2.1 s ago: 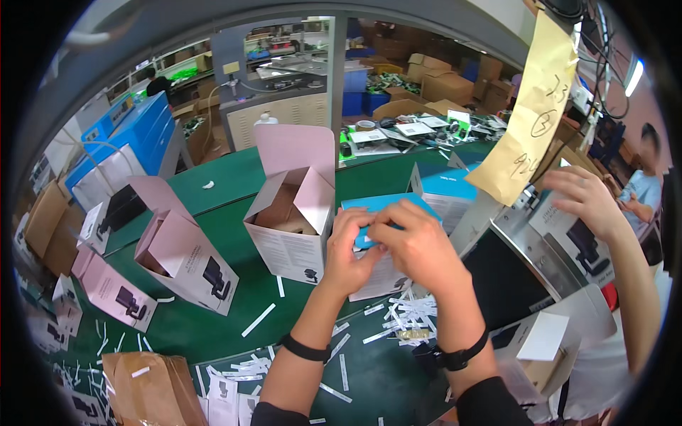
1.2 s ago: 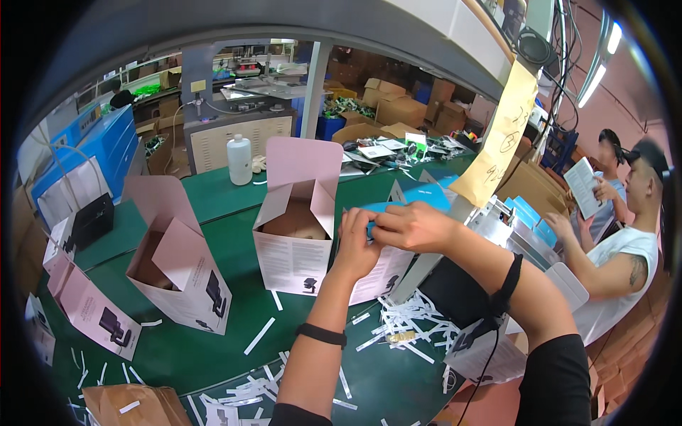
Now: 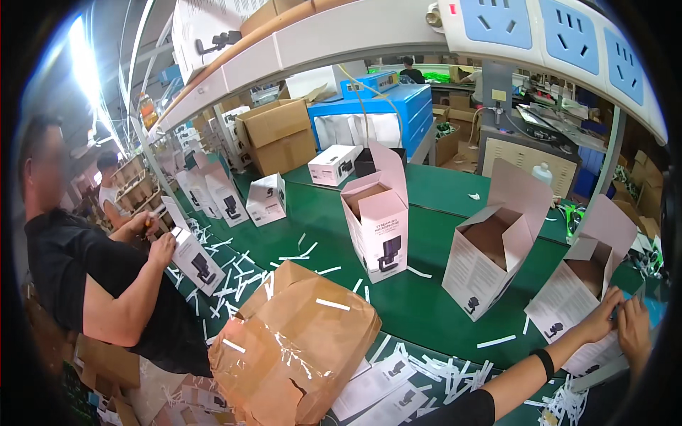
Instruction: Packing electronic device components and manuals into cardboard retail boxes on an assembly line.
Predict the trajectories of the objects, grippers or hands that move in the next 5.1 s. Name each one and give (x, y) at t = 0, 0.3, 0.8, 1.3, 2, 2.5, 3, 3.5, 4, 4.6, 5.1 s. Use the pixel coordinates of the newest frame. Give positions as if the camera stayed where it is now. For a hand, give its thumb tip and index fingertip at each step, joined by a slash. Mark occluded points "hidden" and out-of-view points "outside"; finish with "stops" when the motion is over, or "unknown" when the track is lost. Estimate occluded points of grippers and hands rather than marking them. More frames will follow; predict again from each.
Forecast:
white retail box with blue lid: (610, 339) (611, 341) (609, 341) (623, 346) (611, 336) (619, 331) (622, 337) (626, 335) (627, 333) (635, 318) (632, 323)
left hand: (615, 321)/(621, 299) (615, 317)/(621, 300) (614, 320)/(622, 298) (617, 328)/(631, 302) (617, 327)/(627, 313) (623, 321)/(633, 308) (624, 329)/(634, 318) (624, 332)/(634, 312) (618, 344)/(628, 322) (624, 342)/(634, 320) (544, 240)/(534, 206)

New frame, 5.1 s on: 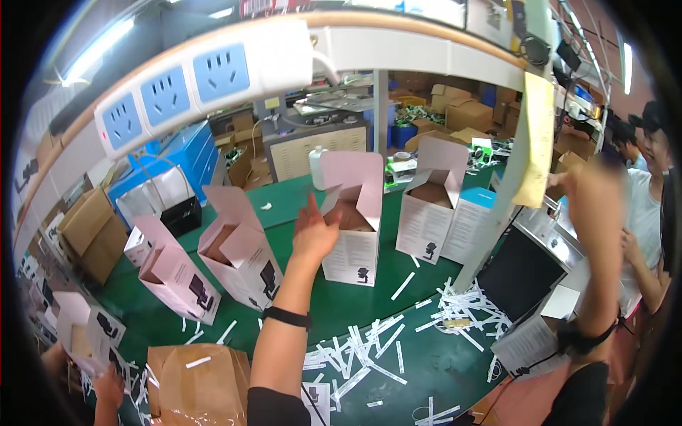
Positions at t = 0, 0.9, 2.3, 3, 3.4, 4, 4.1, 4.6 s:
white retail box with blue lid: (428, 216) (425, 242) (508, 292) hidden hidden hidden hidden hidden
white retail box with blue lid: (352, 236) (356, 263) (466, 322) (460, 322) stops
white retail box with blue lid: (243, 261) (243, 261) (243, 261) (243, 261) (266, 262) (332, 280) (324, 276) (329, 269)
white instruction manual: (283, 396) (283, 396) (283, 396) (288, 404) (288, 410) (257, 287) (254, 254) hidden
left hand: (334, 215)/(312, 194) (362, 252)/(357, 243) (448, 347)/(454, 338) outside/(303, 413) (311, 422)/(292, 408) (286, 328)/(272, 312) (292, 283)/(279, 266) (293, 260)/(264, 237)
right hand: (569, 182)/(571, 182) (444, 218)/(439, 205) (529, 288)/(527, 277) (291, 290)/(288, 275) (281, 251)/(283, 238) (350, 291)/(350, 282) (337, 293)/(338, 277) (347, 271)/(366, 237)

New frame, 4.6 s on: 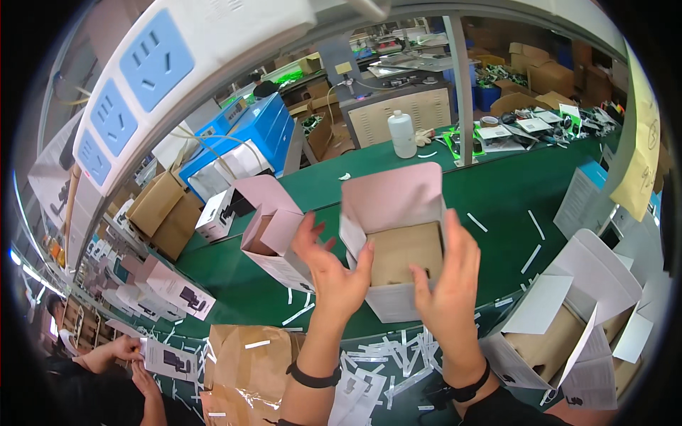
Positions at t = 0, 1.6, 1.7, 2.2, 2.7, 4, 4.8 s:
white retail box with blue lid: (400, 261) (408, 274) (407, 269) (406, 263) (422, 274) (397, 272) (474, 262)
left hand: (360, 243)/(324, 216) (402, 262)/(384, 218) (418, 271)/(416, 247) (381, 269)/(373, 240) (386, 280)/(386, 243) (450, 281)/(446, 248) (416, 272)/(422, 257)
right hand: (422, 262)/(449, 222) (437, 238)/(453, 197) (431, 248)/(448, 199) (418, 258)/(428, 238) (413, 279)/(426, 257) (462, 258)/(462, 247) (454, 274)/(461, 268)

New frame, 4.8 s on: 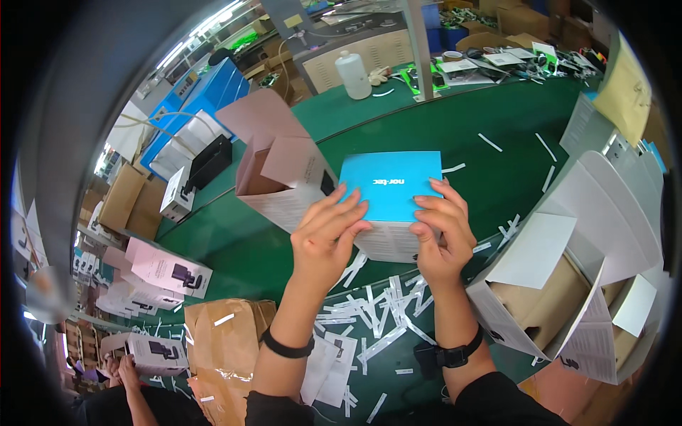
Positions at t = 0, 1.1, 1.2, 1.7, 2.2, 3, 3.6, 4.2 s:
white retail box with blue lid: (390, 204) (494, 167) stops
white retail box with blue lid: (286, 181) (294, 223) (294, 224) (312, 217) (329, 214) (327, 226) (337, 218) (346, 204)
left hand: (365, 220)/(368, 201) (322, 363)/(301, 340) (288, 317)/(237, 284) (298, 193)/(240, 169) (314, 188)/(253, 168) (320, 217)/(255, 198) (319, 206)/(243, 175) (288, 202)/(258, 178)
right hand: (409, 219)/(417, 212) (304, 229)/(296, 224) (310, 250)/(302, 247) (285, 154)/(274, 138) (313, 143)/(295, 125) (313, 176)/(268, 145) (347, 175)/(350, 141) (383, 169)/(398, 136)

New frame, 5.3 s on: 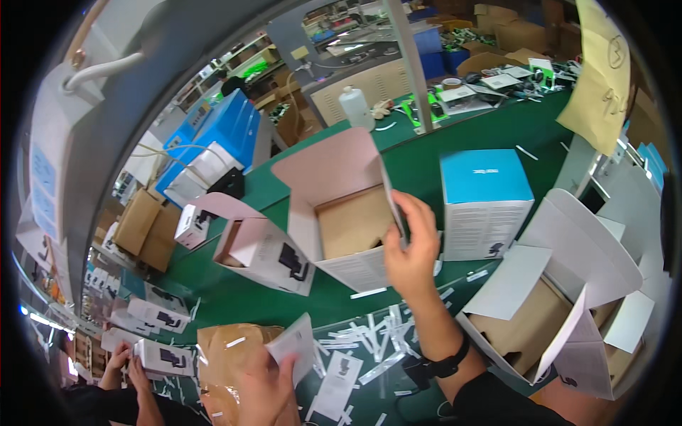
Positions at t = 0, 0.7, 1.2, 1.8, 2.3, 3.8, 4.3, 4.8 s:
white retail box with blue lid: (350, 232) (369, 228) (375, 221) (366, 226) (360, 246) (378, 226) (390, 235) (426, 219)
white retail box with blue lid: (266, 256) (266, 256) (266, 256) (266, 256) (266, 256) (266, 256) (266, 256) (342, 214)
white instruction manual: (336, 386) (336, 386) (336, 386) (336, 386) (336, 386) (336, 386) (346, 372) (352, 363)
left hand: (287, 362)/(274, 348) (334, 228)/(307, 197) (358, 243)/(364, 218) (333, 215)/(323, 211) (337, 257)/(323, 238) (374, 248)/(370, 240) (360, 281)/(344, 260) (363, 386)/(341, 372)
right hand: (396, 228)/(395, 195) (410, 217)/(409, 192) (384, 221)/(383, 220) (383, 219)/(387, 185) (374, 228)/(374, 216) (403, 230)/(409, 225) (388, 235)/(396, 216) (327, 222)/(330, 211)

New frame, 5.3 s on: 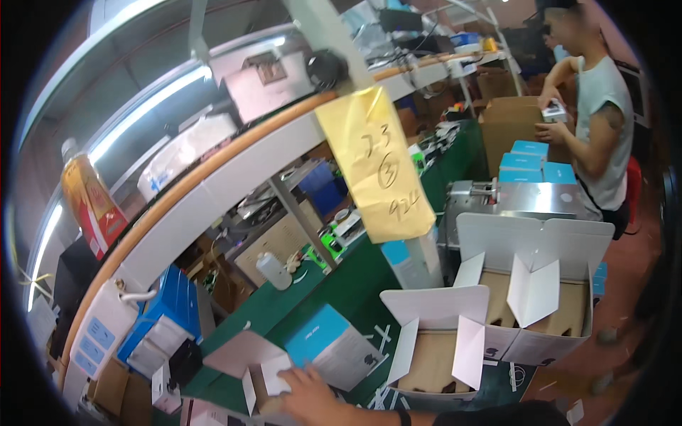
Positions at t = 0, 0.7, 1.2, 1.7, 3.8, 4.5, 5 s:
white retail box with blue lid: (266, 386) (274, 382) (278, 381) (278, 381) (294, 376) (299, 373) (301, 365)
white instruction manual: outside (220, 370) (231, 380) (232, 379) hidden hidden hidden
left hand: outside (237, 389)/(227, 391) (253, 393)/(219, 371) (245, 381)/(196, 358) (282, 393)/(270, 379) (298, 392)/(286, 386) (319, 386)/(298, 384)
right hand: (284, 405)/(287, 399) (283, 388)/(277, 356) (281, 376)/(280, 371) (288, 373)/(285, 370) (307, 375)/(297, 357) (318, 369)/(315, 362) (329, 368)/(331, 362)

